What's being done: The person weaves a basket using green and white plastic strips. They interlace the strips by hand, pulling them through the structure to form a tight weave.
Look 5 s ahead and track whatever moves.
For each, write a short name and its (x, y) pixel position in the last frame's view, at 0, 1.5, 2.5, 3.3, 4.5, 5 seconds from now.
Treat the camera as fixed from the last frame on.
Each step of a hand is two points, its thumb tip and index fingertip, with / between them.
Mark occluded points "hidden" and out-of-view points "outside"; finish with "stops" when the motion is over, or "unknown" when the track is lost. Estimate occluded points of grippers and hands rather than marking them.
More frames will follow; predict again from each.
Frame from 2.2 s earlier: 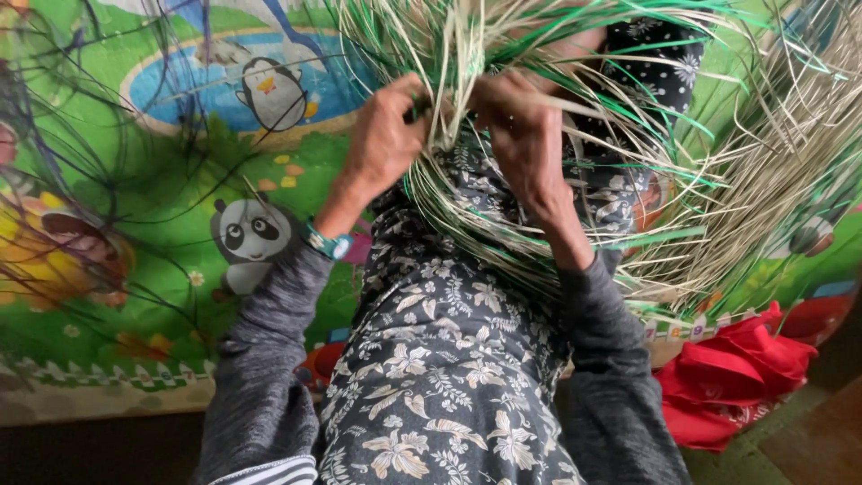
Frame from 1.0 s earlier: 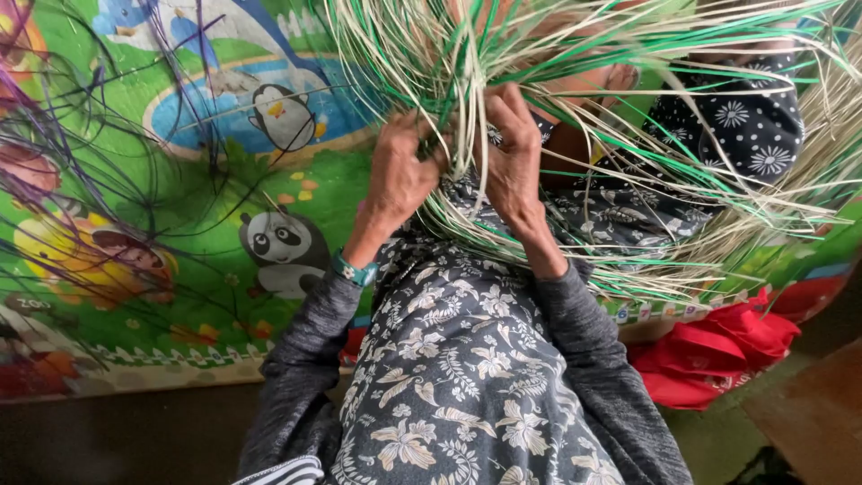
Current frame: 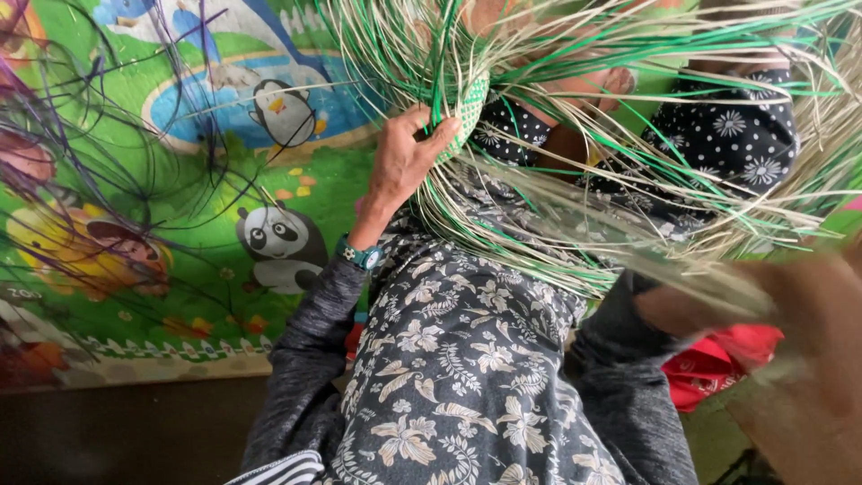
left hand: (455, 127)/(447, 141) (449, 126)/(409, 85) (419, 137)/(412, 147) (430, 153)/(430, 156) (424, 154)/(432, 152) (421, 150)/(426, 151)
right hand: (543, 137)/(511, 126) (377, 198)/(365, 208) (485, 151)/(491, 124) (435, 170)/(424, 154) (432, 147)/(433, 137) (441, 152)/(442, 142)

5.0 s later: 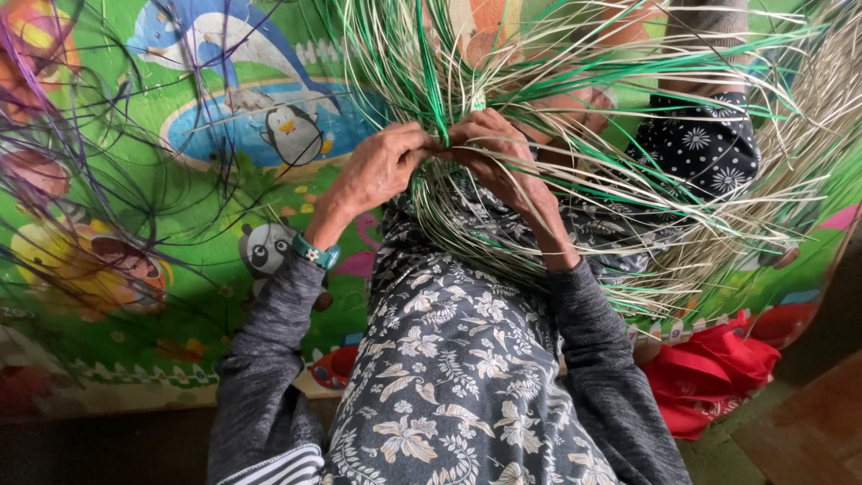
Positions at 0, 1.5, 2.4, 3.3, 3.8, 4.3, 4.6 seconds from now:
right hand: (444, 154)/(446, 146) (434, 173)/(433, 160) (448, 158)/(446, 151) (450, 172)/(447, 162) (448, 146)/(450, 139) (460, 140)/(463, 135) (456, 192)/(451, 182)

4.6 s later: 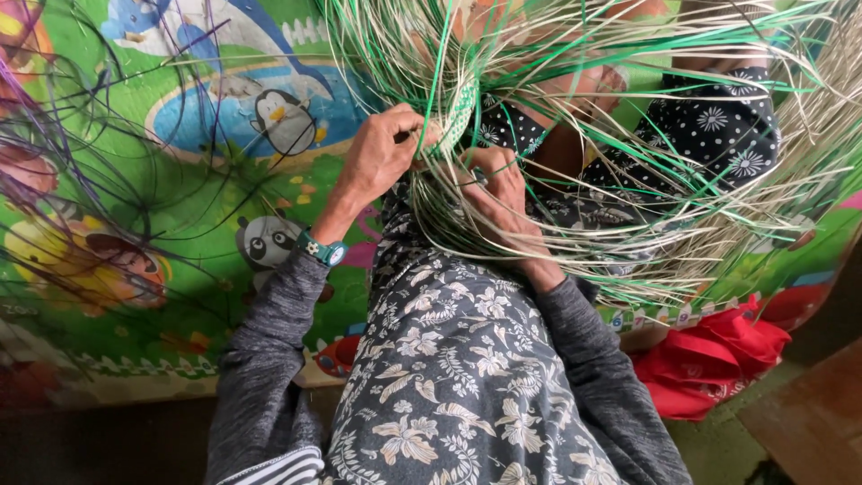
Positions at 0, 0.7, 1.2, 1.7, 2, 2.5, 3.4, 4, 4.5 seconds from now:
partly woven green and white basket with long loose strips: (454, 110) (454, 95) (447, 104) (451, 100) (433, 116) (464, 68) (448, 98) (447, 122) (454, 123)
left hand: (433, 135)/(432, 143) (429, 143)/(429, 136) (418, 123)/(418, 132) (427, 133)/(428, 139) (418, 129)/(416, 137) (420, 130)/(428, 115) (432, 152)/(427, 148) (430, 155)/(433, 153) (449, 137)/(446, 145)
right hand: (450, 179)/(445, 168) (434, 134)/(432, 119) (456, 152)/(455, 147) (448, 131)/(444, 112) (450, 118)/(442, 102) (451, 105)/(458, 80) (443, 149)/(436, 120) (442, 133)/(448, 131) (449, 209)/(451, 201)

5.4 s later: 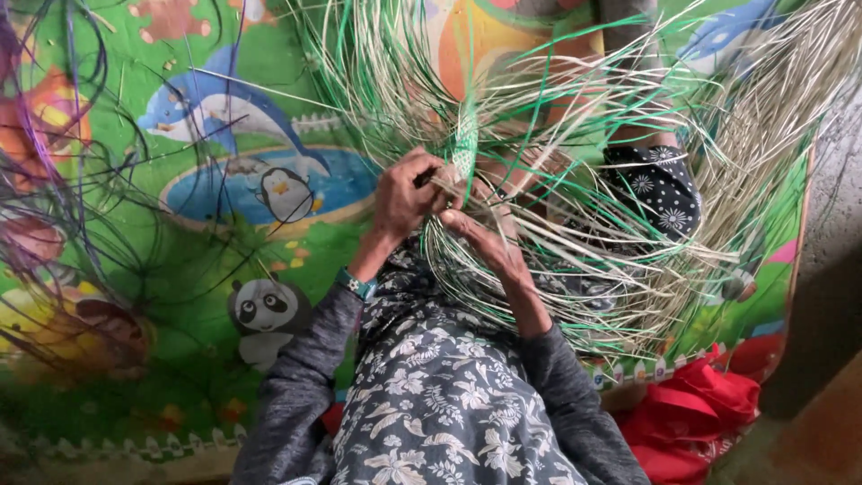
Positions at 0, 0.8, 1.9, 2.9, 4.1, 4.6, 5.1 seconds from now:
partly woven green and white basket with long loose strips: (457, 151) (440, 163) (438, 155) (439, 151) (437, 156) (441, 151) (429, 164)
left hand: (449, 181)/(446, 177) (367, 133)/(365, 137) (437, 166)/(426, 172) (428, 166)/(389, 126) (417, 175)/(409, 183) (413, 175)/(414, 180) (409, 173)/(404, 187)
right hand: (432, 213)/(439, 203) (464, 181)/(446, 207) (433, 192)/(433, 165) (422, 176)/(426, 171) (450, 200)/(461, 167) (426, 187)/(421, 167) (431, 178)/(428, 154)

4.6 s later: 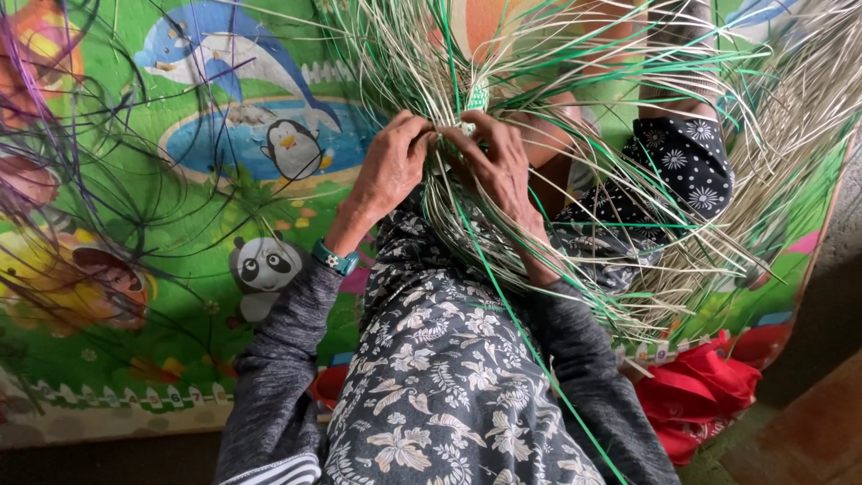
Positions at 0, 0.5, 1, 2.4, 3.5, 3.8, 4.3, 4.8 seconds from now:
partly woven green and white basket with long loose strips: (466, 110) (453, 124) (452, 129) stops
left hand: (433, 136)/(433, 141) (429, 134)/(423, 148) (432, 135)/(425, 139) (431, 175)/(438, 179) (428, 151)/(430, 162) (438, 156)/(435, 163) (439, 162)/(438, 161) (432, 151)/(430, 162)
right hand: (447, 150)/(444, 127) (456, 140)/(456, 112) (434, 131)/(431, 122) (437, 158)/(427, 150) (444, 171)/(439, 171) (448, 164)/(443, 164) (440, 149)/(446, 140) (445, 151)/(448, 157)

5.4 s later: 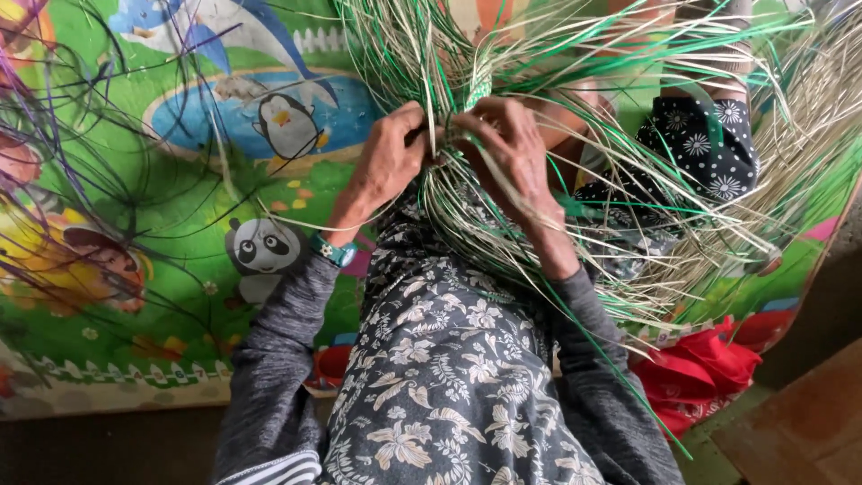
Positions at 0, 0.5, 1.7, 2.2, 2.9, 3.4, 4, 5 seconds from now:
left hand: (443, 130)/(435, 145) (446, 140)/(443, 147) (442, 132)/(439, 143) (445, 131)/(443, 134) (447, 132)/(445, 140) (447, 127)/(451, 127) (448, 123)/(450, 124) (446, 95)/(441, 109)
right hand: (458, 141)/(457, 117) (456, 133)/(454, 127) (458, 143)/(454, 136) (456, 133)/(457, 104) (475, 143)/(457, 130) (473, 152)/(463, 136) (483, 150)/(476, 136) (467, 145)/(451, 178)

